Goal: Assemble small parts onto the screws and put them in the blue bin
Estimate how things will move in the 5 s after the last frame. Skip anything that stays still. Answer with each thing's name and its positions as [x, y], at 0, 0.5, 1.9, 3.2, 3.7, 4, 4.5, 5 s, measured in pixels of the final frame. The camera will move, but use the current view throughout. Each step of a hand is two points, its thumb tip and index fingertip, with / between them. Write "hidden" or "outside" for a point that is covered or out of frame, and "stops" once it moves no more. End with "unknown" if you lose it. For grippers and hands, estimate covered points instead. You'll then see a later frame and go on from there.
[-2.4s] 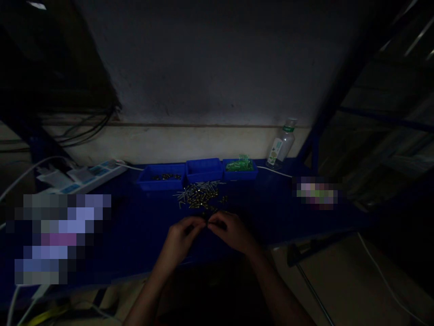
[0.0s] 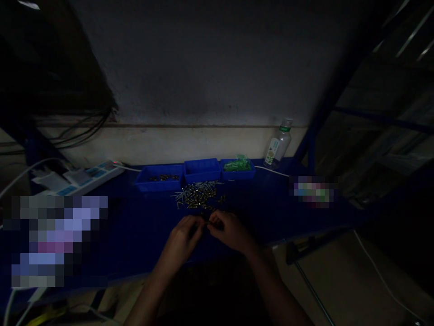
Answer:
left hand: [204, 228]/[206, 228] [169, 173]/[164, 168] [202, 225]/[204, 226] [205, 229]/[207, 231] [206, 227]/[208, 231] [205, 227]/[209, 229] [203, 228]/[207, 228] [203, 227]/[205, 228]
right hand: [210, 228]/[209, 225] [213, 220]/[212, 218] [204, 233]/[205, 228] [206, 226]/[204, 224] [209, 224]/[208, 223] stops

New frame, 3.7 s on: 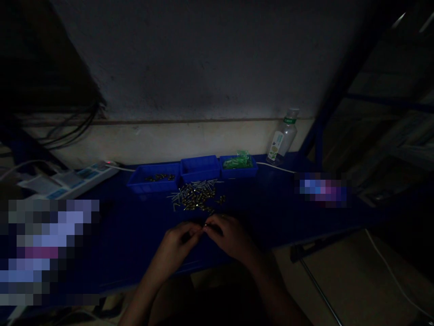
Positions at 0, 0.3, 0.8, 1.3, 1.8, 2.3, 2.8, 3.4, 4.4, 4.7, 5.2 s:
right hand: [205, 229]/[204, 228] [205, 229]/[203, 227] [206, 229]/[203, 227] [207, 230]/[203, 225] [204, 235]/[202, 229] [205, 233]/[201, 231] [202, 237]/[201, 235] [203, 233]/[198, 231] [204, 236]/[202, 234] [202, 237]/[203, 236] [204, 232]/[202, 230]

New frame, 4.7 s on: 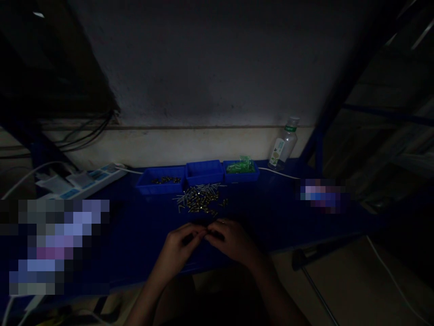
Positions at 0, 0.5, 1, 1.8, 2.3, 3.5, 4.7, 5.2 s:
small metal screw with fitting: [206, 230] [207, 229] [207, 229] [207, 228] [207, 229] [206, 231] [188, 209] hidden
left hand: [204, 235]/[208, 232] [202, 234]/[207, 232] [203, 235]/[207, 234] [204, 235]/[209, 235] [205, 236]/[209, 236] [204, 237]/[208, 238] [188, 213]/[191, 215] [174, 192]/[173, 189]
right hand: [207, 237]/[208, 237] [210, 232]/[207, 230] [210, 232]/[207, 229] [210, 232]/[206, 229] [211, 232]/[206, 229] [208, 235]/[206, 234] [213, 226]/[211, 217] [212, 225]/[209, 224]

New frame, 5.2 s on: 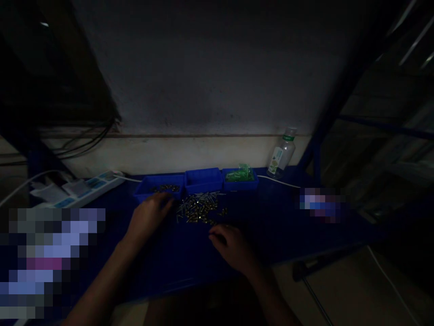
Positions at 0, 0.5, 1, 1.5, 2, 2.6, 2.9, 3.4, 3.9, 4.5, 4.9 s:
left hand: [174, 201]/[173, 198] [187, 227]/[190, 222] [198, 224]/[199, 223] [207, 244]/[209, 242] [206, 244]/[206, 241] [208, 247]/[210, 243] [206, 244]/[208, 243] [205, 244]/[208, 242] [204, 246]/[208, 246] stops
right hand: [212, 237]/[208, 235] [213, 237]/[209, 236] [213, 237]/[209, 236] [213, 236]/[209, 233] [211, 242]/[208, 244] [213, 244]/[209, 245] [211, 239]/[208, 242] [212, 239]/[211, 240] [210, 246]/[208, 245] [212, 241]/[207, 238] [210, 244]/[208, 235]

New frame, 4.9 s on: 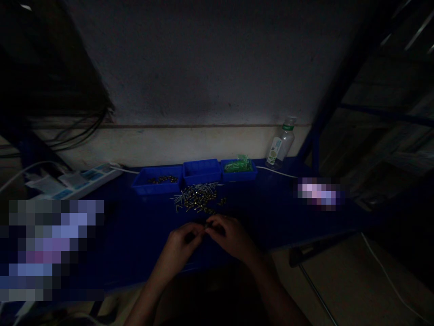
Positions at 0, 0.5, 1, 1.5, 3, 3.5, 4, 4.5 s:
left hand: [204, 234]/[207, 235] [205, 237]/[209, 237] [201, 234]/[205, 235] [202, 236]/[206, 236] [201, 228]/[206, 223] [206, 231]/[210, 229] [204, 231]/[207, 232] [204, 230]/[207, 233]
right hand: [208, 231]/[206, 223] [206, 237]/[203, 233] [208, 234]/[205, 230] [210, 231]/[207, 228] [216, 216]/[214, 215] [211, 227]/[206, 225] [209, 226]/[206, 227] [209, 230]/[208, 230]

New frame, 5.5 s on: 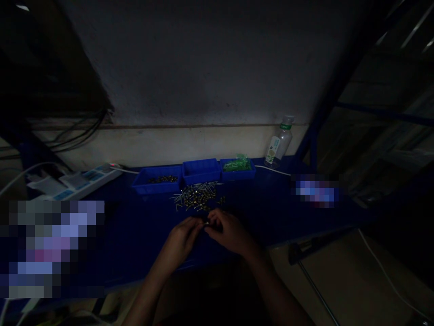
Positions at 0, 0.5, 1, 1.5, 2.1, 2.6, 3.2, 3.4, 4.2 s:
small metal screw with fitting: [205, 224] [205, 223] [207, 224] [205, 223] [191, 210] hidden hidden hidden hidden
left hand: [202, 227]/[206, 230] [202, 226]/[205, 229] [206, 228]/[210, 230] [203, 227]/[207, 228] [189, 213]/[190, 212] [184, 202]/[184, 199] [200, 221]/[202, 224] [206, 228]/[207, 232] [203, 227]/[206, 230]
right hand: [208, 230]/[207, 220] [207, 228]/[207, 222] [206, 229]/[205, 225] [209, 227]/[208, 225] [215, 218]/[214, 214] [216, 216]/[215, 215] [211, 221]/[209, 217] [208, 225]/[208, 226] [206, 231]/[206, 228]

